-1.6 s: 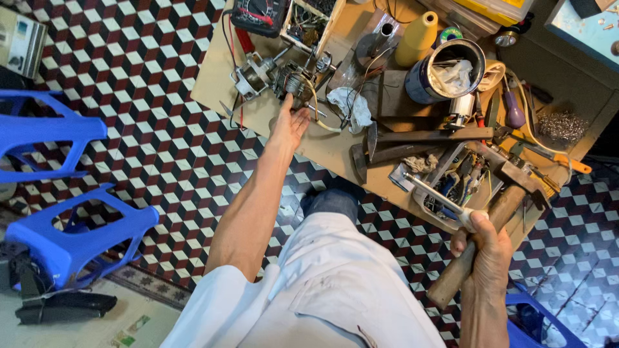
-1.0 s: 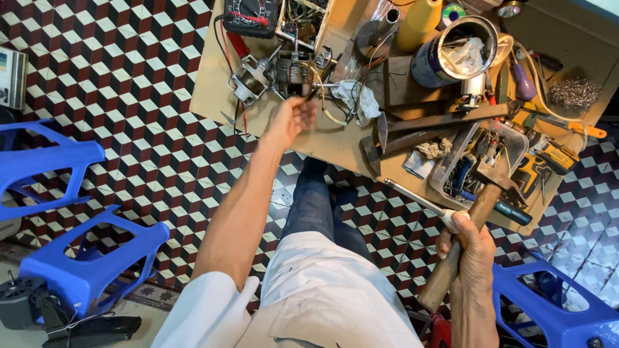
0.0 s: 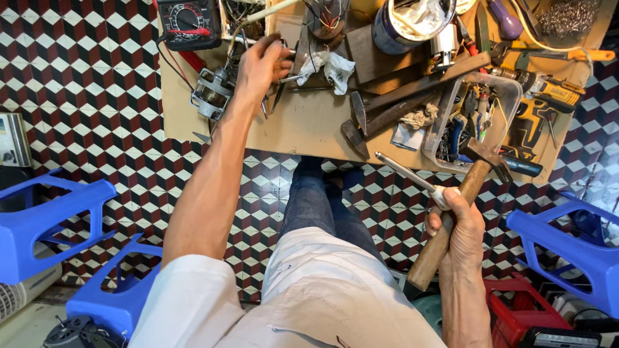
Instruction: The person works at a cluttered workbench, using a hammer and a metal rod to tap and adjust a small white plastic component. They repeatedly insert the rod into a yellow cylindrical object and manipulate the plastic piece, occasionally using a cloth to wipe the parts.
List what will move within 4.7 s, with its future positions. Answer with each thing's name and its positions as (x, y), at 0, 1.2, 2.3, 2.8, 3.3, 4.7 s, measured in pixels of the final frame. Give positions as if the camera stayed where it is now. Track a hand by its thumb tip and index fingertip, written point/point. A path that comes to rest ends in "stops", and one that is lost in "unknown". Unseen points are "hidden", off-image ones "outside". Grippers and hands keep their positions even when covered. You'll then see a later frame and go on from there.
wooden-handled hammer: (455, 213) (433, 210) (440, 208) (441, 209) (445, 218) (460, 197)
steel rod: (414, 178) (402, 173) (403, 172) (400, 174) (407, 179) (429, 146)
white plastic coupling: (443, 197) (422, 193) (430, 195) (427, 198) (433, 204) (452, 175)
shiny domed metal cap: (267, 41) (267, 41) (267, 41) (267, 41) (267, 41) (281, 33)
small electric motor with wire lead: (247, 64) (247, 64) (238, 60) (241, 64) (229, 65) (226, 88)
left hand: (277, 48)/(279, 38) (376, 154)/(379, 145) (263, 105)/(246, 106) (249, 110)/(244, 110) (234, 109)/(218, 100) (278, 35)/(281, 60)
right hand: (450, 190)/(442, 197) (432, 188)/(418, 193) (437, 187)/(428, 193) (437, 188)/(426, 196) (442, 195)/(430, 202) (467, 168)/(450, 172)

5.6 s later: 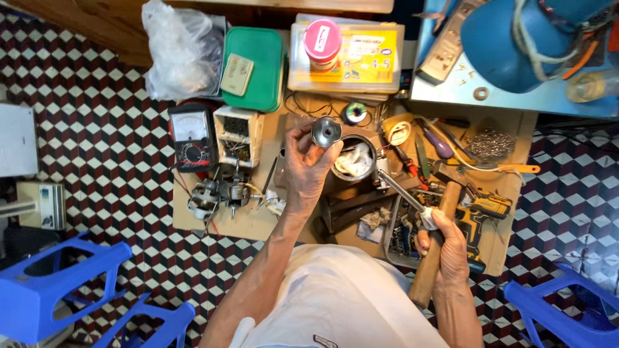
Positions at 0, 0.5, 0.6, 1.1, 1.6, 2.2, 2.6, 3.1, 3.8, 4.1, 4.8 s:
wooden-handled hammer: (440, 232) (472, 207) (475, 204) (471, 198) (467, 201) (470, 211) (434, 235) (414, 251) (438, 252) (443, 249) (443, 249)
steel rod: (406, 196) (449, 164) (453, 160) (451, 155) (443, 159) (436, 173) (401, 193) (397, 204) (410, 171) (426, 161) (442, 134)
white plastic coupling: (429, 217) (475, 190) (477, 185) (475, 177) (467, 182) (458, 199) (424, 220) (415, 234) (427, 177) (451, 167) (450, 136)
shiny domed metal cap: (326, 131) (392, 90) (391, 89) (387, 86) (384, 95) (295, 162) (267, 157) (276, 153) stops
left hand: (337, 146)/(313, 123) (380, 88)/(387, 95) (381, 88)/(388, 97) (393, 98)/(390, 99) (389, 107)/(380, 108) (299, 172)/(298, 175) (272, 158)/(264, 159) (405, 200)/(411, 202) (404, 159)/(411, 161) (421, 146)/(427, 146) (422, 135)/(426, 135)
right hand: (441, 214)/(429, 214) (486, 184)/(472, 191) (489, 179)/(475, 185) (487, 171)/(473, 179) (478, 175)/(464, 182) (470, 194)/(458, 196) (435, 216)/(422, 219) (431, 237)/(417, 233) (445, 243)/(462, 230) (485, 195)/(502, 174) (480, 142)/(487, 128)

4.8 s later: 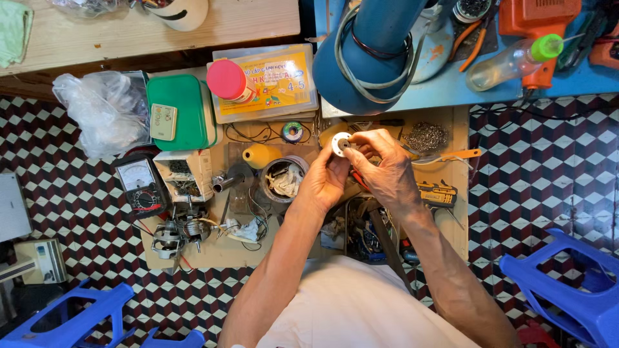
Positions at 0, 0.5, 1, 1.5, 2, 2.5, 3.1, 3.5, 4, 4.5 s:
steel rod: (335, 144) (326, 150) (318, 145) (314, 140) (317, 145) (313, 149) (316, 151) (316, 152) (318, 155) (313, 161)
white plastic coupling: (342, 144) (347, 150) (352, 155) (353, 159) (357, 160) (353, 162) (351, 167) (348, 170) (337, 167) (331, 165)
left hand: (330, 143)/(338, 141) (323, 142)/(336, 141) (322, 139)/(326, 137) (318, 135)/(322, 131) (321, 144)/(327, 134) (313, 146)/(320, 136) (317, 148)/(327, 143) (319, 151)/(330, 145) (290, 134)/(303, 128) (298, 149)/(311, 147)
right hand: (346, 153)/(352, 138) (354, 157)/(356, 146) (352, 170)/(360, 143) (353, 174)/(361, 149) (357, 174)/(364, 149) (350, 178)/(359, 151) (352, 179)/(354, 156) (345, 184)/(348, 162) (332, 184)/(345, 158) (319, 179)/(336, 156)

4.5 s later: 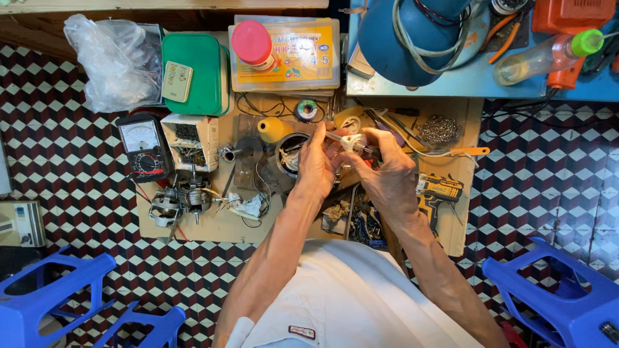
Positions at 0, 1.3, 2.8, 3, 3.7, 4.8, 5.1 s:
steel rod: (336, 137) (342, 150) (376, 162) (381, 167) (458, 181) (368, 106) (355, 95)
white plastic coupling: (353, 143) (330, 101) (308, 105) (337, 100) hidden (455, 81) (455, 81)
left hand: (317, 125)/(329, 125) (352, 99)/(350, 111) (299, 99)/(322, 94) (327, 91)/(342, 91) (480, 92)/(486, 72) (340, 92)/(344, 83) (352, 93)/(360, 85)
right hand: (345, 155)/(366, 132) (342, 156)/(342, 168) (377, 192)/(367, 195) (383, 194)/(371, 197) (447, 205)/(430, 205) (415, 122)/(400, 119) (399, 104)/(384, 104)

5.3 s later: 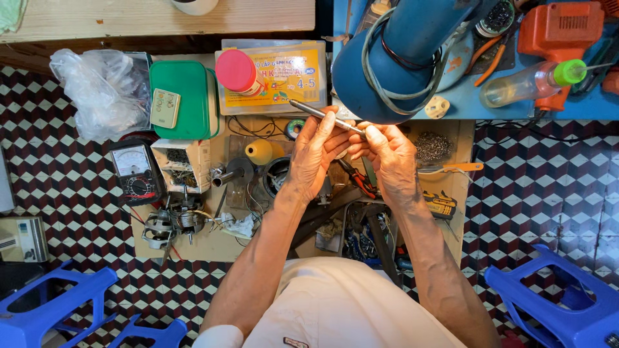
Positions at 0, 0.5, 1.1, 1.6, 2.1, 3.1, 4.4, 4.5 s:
steel rod: (330, 118) (322, 129) (319, 136) (316, 146) (320, 149) (333, 163) (286, 169) (289, 171)
left hand: (327, 118)/(336, 110) (320, 127)/(326, 123) (313, 131)/(321, 130) (279, 115)/(294, 110) (288, 130)/(303, 124) (338, 171)/(335, 146) (264, 143)/(276, 145) (265, 144)/(277, 146)
right hand: (372, 130)/(360, 125) (351, 144)/(354, 133) (338, 153)/(348, 144) (327, 170)/(337, 158) (331, 167)/(339, 152) (336, 180)/(323, 179) (368, 233)/(378, 222) (368, 231)/(378, 221)

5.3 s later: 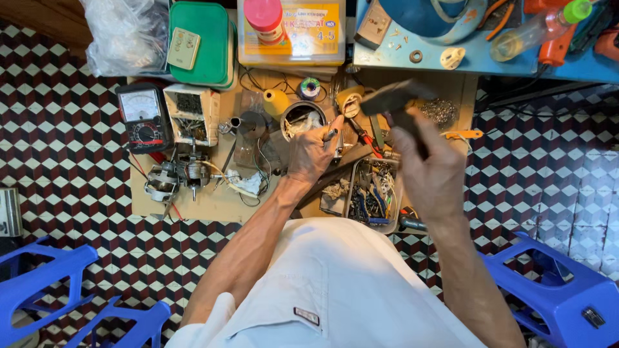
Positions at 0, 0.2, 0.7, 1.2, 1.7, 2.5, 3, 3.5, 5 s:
wooden-handled hammer: (418, 140) (448, 140) (391, 205) (389, 217) (387, 228) stops
steel rod: (328, 138) (323, 137) (303, 140) (324, 133) (346, 124) (349, 125) (357, 130) (367, 147) (364, 92)
left hand: (339, 128)/(330, 144) (336, 123)/(323, 149) (274, 85)/(282, 113) (293, 81)/(303, 106) (323, 64)/(328, 87) (310, 75)/(329, 78) (333, 94)/(353, 94) (341, 102)/(375, 116) (342, 54)/(345, 69)
right hand: (393, 133)/(398, 114) (427, 124)/(428, 108) (377, 190)/(385, 177) (346, 158)/(344, 156) (373, 156)/(370, 161) (365, 150)/(366, 148) (384, 125)/(367, 137) (422, 134)/(388, 151) (410, 137)/(409, 132)

